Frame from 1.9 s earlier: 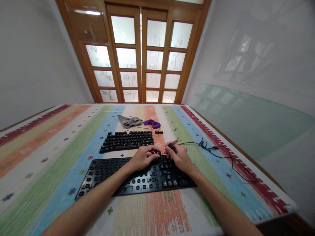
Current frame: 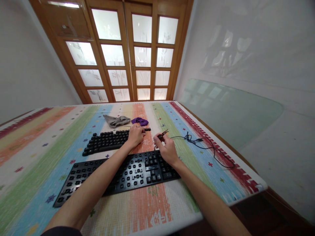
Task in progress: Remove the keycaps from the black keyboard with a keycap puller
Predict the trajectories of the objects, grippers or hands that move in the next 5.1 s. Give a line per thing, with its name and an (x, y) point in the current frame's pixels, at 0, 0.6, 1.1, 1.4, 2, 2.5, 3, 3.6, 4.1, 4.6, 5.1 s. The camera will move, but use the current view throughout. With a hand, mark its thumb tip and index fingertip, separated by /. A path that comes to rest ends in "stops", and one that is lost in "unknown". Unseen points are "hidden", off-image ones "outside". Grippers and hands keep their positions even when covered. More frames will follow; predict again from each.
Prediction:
keycap puller: (161, 135) (158, 137) (158, 140) (157, 143) (151, 150) (153, 141) (159, 136) (158, 138) (157, 141) stops
left hand: (145, 134)/(144, 134) (145, 134)/(144, 133) (143, 134)/(145, 133) (148, 147)/(149, 148) (146, 151)/(149, 152) (148, 150)/(148, 153) (150, 151)/(151, 151) (150, 153)/(150, 150) stops
right hand: (154, 138)/(155, 140) (151, 141)/(152, 145) (151, 147)/(153, 149) (149, 149)/(152, 151) (146, 158)/(148, 157) (147, 148)/(151, 151) (152, 140)/(154, 145) (151, 143)/(152, 145) (151, 144)/(151, 146) stops

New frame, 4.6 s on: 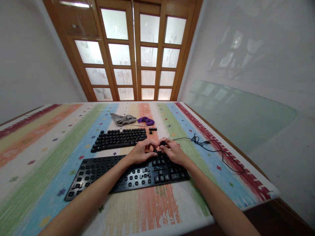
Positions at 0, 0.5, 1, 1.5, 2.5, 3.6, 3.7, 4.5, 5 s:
keycap puller: (163, 143) (163, 142) (164, 141) (165, 140) (170, 137) (167, 139) stops
left hand: (157, 154)/(156, 149) (157, 153)/(157, 148) (153, 149)/(157, 148) (154, 148)/(156, 148) (156, 140)/(157, 142) (154, 133)/(154, 134) (154, 133)/(155, 134) (152, 134)/(154, 132) (153, 133)/(155, 131)
right hand: (159, 146)/(157, 147) (159, 145)/(157, 147) (160, 143)/(158, 144) (162, 141)/(159, 142) (165, 137)/(163, 138) (164, 139)/(161, 140) stops

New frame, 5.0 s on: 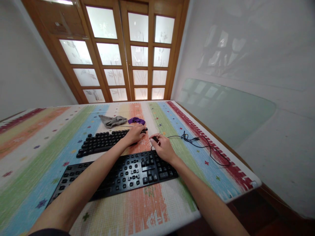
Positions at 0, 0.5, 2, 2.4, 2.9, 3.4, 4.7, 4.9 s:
keycap puller: (156, 139) (155, 139) (154, 145) (154, 146) (154, 146) (151, 147) (155, 138) (155, 138)
left hand: (143, 134)/(146, 131) (143, 133)/(147, 131) (147, 152)/(150, 153) (147, 154)/(151, 155) (150, 157)/(152, 157) (150, 156)/(148, 158) (148, 154)/(149, 149) (147, 152)/(149, 146)
right hand: (151, 140)/(149, 141) (151, 140)/(148, 141) (147, 157)/(152, 152) (147, 159)/(152, 153) (146, 159)/(152, 154) (143, 158)/(150, 156) (149, 143)/(150, 144) (150, 142)/(150, 143)

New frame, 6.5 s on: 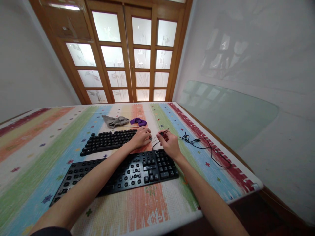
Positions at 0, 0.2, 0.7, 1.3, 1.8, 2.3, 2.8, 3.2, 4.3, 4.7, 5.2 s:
keycap puller: (162, 134) (162, 134) (161, 135) (161, 135) (161, 135) (154, 143) (147, 152) (148, 150) (146, 147) (146, 146) (151, 141)
left hand: (150, 140)/(151, 140) (150, 137)/(151, 137) (149, 134)/(150, 135) (149, 134)/(149, 135) (148, 134)/(149, 132) (143, 149)/(146, 150) (142, 158)/(146, 160) stops
right hand: (157, 134)/(157, 136) (156, 134)/(157, 136) (155, 135)/(156, 137) (154, 136)/(155, 137) (154, 136)/(155, 138) (147, 150)/(148, 150) (139, 163)/(144, 160) (140, 157)/(146, 158) (139, 153)/(144, 156) (139, 152)/(144, 156) (145, 145)/(148, 150)

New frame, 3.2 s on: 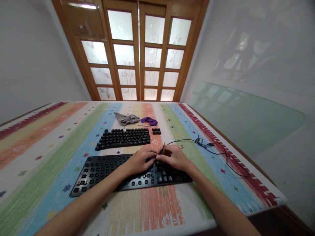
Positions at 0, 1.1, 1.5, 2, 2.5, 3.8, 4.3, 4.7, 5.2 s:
keycap puller: (162, 150) (160, 147) (160, 146) (165, 142) (166, 142) (175, 136) (175, 137) (174, 137) (171, 141)
black keycap: hidden hidden hidden (159, 155) (158, 154) (155, 136) stops
left hand: (155, 159)/(160, 160) (153, 159)/(159, 160) (153, 159)/(159, 160) (154, 159)/(159, 160) (157, 158)/(158, 154) (153, 136)/(152, 139) (154, 136)/(152, 138) (153, 135)/(152, 136) (156, 141)/(154, 143)
right hand: (155, 157)/(159, 158) (153, 152)/(158, 156) (153, 152)/(158, 156) (159, 145)/(162, 150) (160, 147)/(161, 149) (169, 138)/(168, 139) (169, 138)/(167, 139) (168, 139)/(166, 140) (164, 146)/(166, 148)

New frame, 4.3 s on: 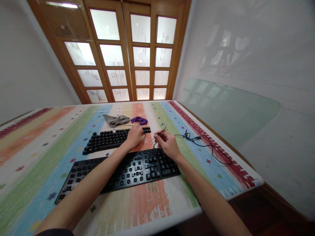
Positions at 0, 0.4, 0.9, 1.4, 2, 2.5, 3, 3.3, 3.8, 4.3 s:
keycap puller: (160, 134) (160, 134) (158, 138) (155, 144) (151, 145) (154, 138) (155, 138) (154, 139) (156, 140) (158, 138)
black keycap: hidden hidden hidden hidden hidden (153, 151) (146, 147) (145, 148) (143, 147) (144, 145)
left hand: (143, 135)/(142, 137) (142, 134)/(142, 135) (145, 140)/(143, 142) (144, 149)/(142, 155) (146, 149)/(142, 155) (145, 149)/(143, 155) (147, 150)/(148, 144) (147, 151)/(148, 148) (144, 150)/(147, 147) (144, 148)/(147, 143)
right hand: (154, 135)/(154, 137) (153, 136)/(153, 138) (150, 143)/(154, 145) (148, 152)/(152, 152) (145, 154)/(148, 154) (148, 142)/(152, 146) (150, 141)/(150, 141) (150, 142)/(149, 142) (149, 141)/(149, 144) (151, 139)/(151, 142)

